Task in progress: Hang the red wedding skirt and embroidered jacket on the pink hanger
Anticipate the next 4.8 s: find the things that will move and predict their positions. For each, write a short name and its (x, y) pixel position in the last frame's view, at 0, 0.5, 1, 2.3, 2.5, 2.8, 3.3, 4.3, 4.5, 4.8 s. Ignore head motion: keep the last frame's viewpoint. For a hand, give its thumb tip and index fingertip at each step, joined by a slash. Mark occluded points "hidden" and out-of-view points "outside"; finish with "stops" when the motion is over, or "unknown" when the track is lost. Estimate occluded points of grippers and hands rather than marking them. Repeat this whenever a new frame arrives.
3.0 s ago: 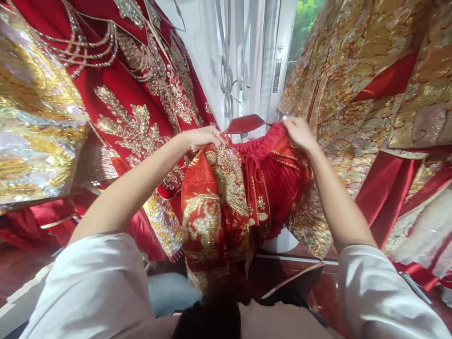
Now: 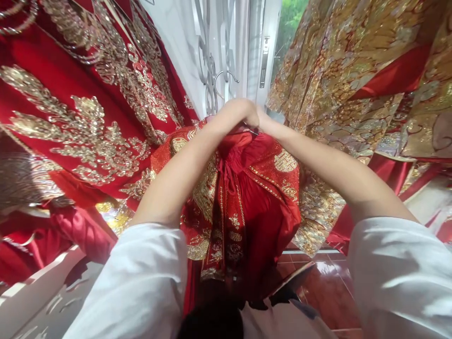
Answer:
red jacket with gold embroidery: (230, 193) (226, 187) (228, 187) (225, 185) (224, 189) (225, 195) (230, 193) (228, 188) stops
pink hanger: (233, 127) (227, 126) (222, 125) (226, 125) stops
red pleated wedding skirt: (244, 226) (244, 222) (245, 218) (222, 274) stops

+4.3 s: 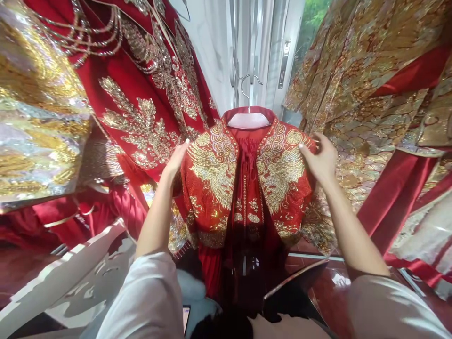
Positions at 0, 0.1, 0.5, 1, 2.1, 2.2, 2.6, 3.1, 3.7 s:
red jacket with gold embroidery: (246, 179) (246, 180) (246, 181) (250, 177) (249, 170) (248, 168) (250, 169) (250, 174) (250, 175)
left hand: (187, 142)/(198, 148) (192, 162)/(189, 157) (218, 203)/(217, 195) (238, 215)/(239, 209) (222, 241)/(221, 244) (221, 238)/(220, 241) (236, 247)/(234, 243) (252, 253)/(246, 250) (257, 255)/(252, 248)
right hand: (299, 152)/(306, 140) (282, 185)/(294, 171) (289, 211)/(285, 205) (254, 207)/(253, 198) unknown

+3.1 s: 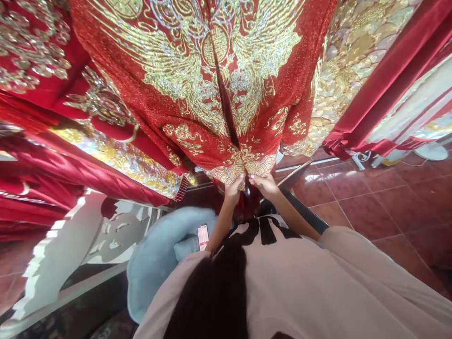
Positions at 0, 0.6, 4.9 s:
red jacket with gold embroidery: (222, 80) (223, 81) (225, 91)
right hand: (251, 176)/(252, 176) (253, 176)/(256, 174) (241, 174)/(241, 177)

